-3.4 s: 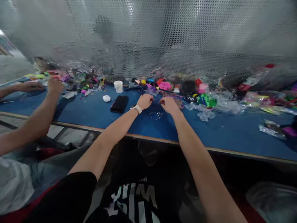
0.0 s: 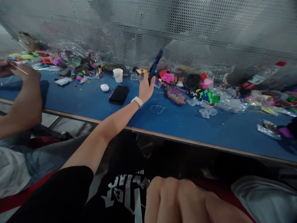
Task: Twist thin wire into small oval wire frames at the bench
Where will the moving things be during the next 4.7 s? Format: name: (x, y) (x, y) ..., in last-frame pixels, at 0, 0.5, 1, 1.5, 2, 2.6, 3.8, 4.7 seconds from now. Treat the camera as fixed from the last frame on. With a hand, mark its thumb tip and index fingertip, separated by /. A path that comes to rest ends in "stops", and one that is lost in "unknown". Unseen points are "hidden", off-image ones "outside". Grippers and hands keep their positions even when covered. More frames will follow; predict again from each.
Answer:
dark blue long-handled cutters: (155, 66) (156, 66) (154, 67) (169, 80) (169, 84) (167, 88) (165, 83) (164, 82)
left hand: (155, 74)/(154, 72) (155, 77)/(155, 74) (153, 79)/(155, 73) (160, 89)/(164, 84) (163, 91)/(163, 88) (164, 93)/(168, 78) (158, 92)/(160, 82) (156, 91)/(157, 85)

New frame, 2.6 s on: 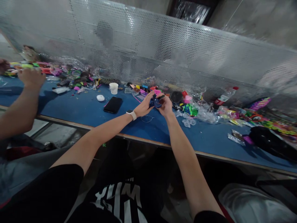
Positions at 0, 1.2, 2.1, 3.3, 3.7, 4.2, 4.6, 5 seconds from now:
left hand: (153, 105)/(156, 94) (148, 104)/(150, 97) (147, 104)/(147, 98) (149, 104)/(147, 101) (148, 104)/(146, 100) (144, 105)/(148, 102) (146, 106)/(149, 103) (147, 106)/(149, 100)
right hand: (160, 94)/(158, 98) (161, 94)/(157, 95) (153, 99)/(152, 103) unknown

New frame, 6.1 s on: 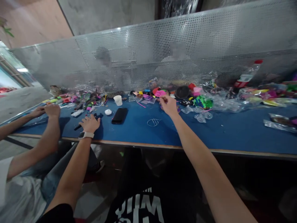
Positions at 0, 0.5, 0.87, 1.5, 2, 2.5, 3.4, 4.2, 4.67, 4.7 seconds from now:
thin silver wire strand: hidden (151, 102) (156, 106) (155, 105) (153, 104) (151, 103) (152, 104) stops
left hand: (99, 118)/(92, 117) (128, 111)/(127, 109) (156, 109)/(155, 112) (153, 109)/(155, 110) (149, 104)/(150, 106) unknown
right hand: (158, 97)/(158, 98) (152, 102)/(155, 105) (154, 102)/(157, 105) (153, 103)/(157, 105) (153, 100)/(156, 104) (155, 100)/(159, 103) (151, 103)/(154, 105) (152, 101)/(156, 102) stops

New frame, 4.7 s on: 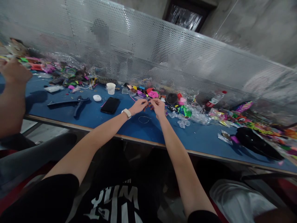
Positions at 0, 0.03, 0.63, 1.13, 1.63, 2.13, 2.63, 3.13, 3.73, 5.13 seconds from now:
left hand: (148, 103)/(147, 107) (148, 103)/(146, 107) (146, 106)/(143, 109) (146, 103)/(143, 106) (148, 101)/(146, 106) (147, 104)/(145, 107) (145, 109)/(144, 111) (147, 100)/(145, 104) (145, 103)/(145, 106) (146, 105)/(146, 108)

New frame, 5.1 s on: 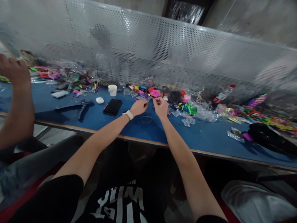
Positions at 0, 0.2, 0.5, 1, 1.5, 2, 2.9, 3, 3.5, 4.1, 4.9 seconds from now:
thin silver wire strand: (151, 100) (161, 98) (158, 99) (156, 100) (157, 99) (153, 103) (153, 99) (153, 99) (151, 102) stops
small oval wire frame: (146, 120) (146, 120) (146, 120) (146, 120) (150, 112) (145, 99) (147, 101) (147, 101) (147, 102) stops
left hand: (148, 105)/(148, 108) (125, 78)/(130, 77) (119, 77)/(126, 81) (150, 117)/(151, 118) (151, 110)/(149, 110) (143, 98)/(144, 96) (146, 100)/(145, 98) (144, 99)/(144, 98) (145, 101)/(143, 100) (149, 104)/(147, 101) (152, 106)/(150, 106)
right hand: (154, 99)/(153, 102) (160, 99)/(160, 101) (158, 99)/(157, 101) (154, 100)/(155, 101) (157, 98)/(156, 99) (153, 103)/(152, 104) (152, 100)/(154, 98) (152, 99)/(155, 99) (148, 101)/(153, 103) (150, 98)/(155, 101) (149, 101)/(150, 98)

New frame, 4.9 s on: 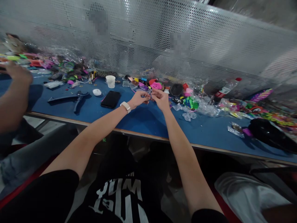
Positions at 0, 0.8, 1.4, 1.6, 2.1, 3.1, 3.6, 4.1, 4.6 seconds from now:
right hand: (149, 94)/(151, 90) (150, 92)/(151, 95) (149, 93)/(150, 96) (148, 94)/(150, 96) (148, 95)/(150, 96) (148, 96)/(150, 96) (149, 95)/(150, 95) (149, 97)/(149, 93) (148, 97)/(148, 98)

